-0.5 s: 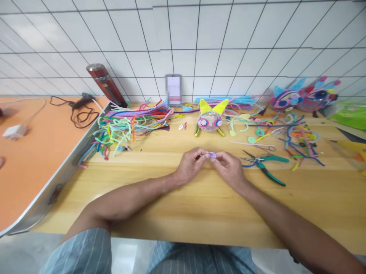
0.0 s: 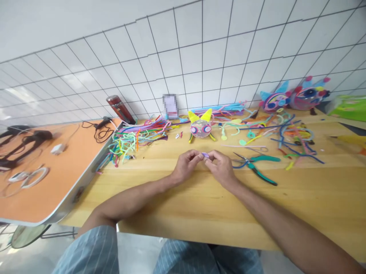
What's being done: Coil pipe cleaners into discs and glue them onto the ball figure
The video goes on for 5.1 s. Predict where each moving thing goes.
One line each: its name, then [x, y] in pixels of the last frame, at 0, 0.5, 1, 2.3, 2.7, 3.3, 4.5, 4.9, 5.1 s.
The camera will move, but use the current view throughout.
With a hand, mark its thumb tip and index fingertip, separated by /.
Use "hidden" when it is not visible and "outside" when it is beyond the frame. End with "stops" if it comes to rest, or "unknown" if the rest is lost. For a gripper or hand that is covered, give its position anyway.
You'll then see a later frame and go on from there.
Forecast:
right hand: [205, 158]/[206, 162] [202, 160]/[203, 163] [201, 160]/[203, 164] [201, 159]/[202, 162] [200, 159]/[202, 161] [201, 158]/[202, 161] [198, 158]/[202, 157] stops

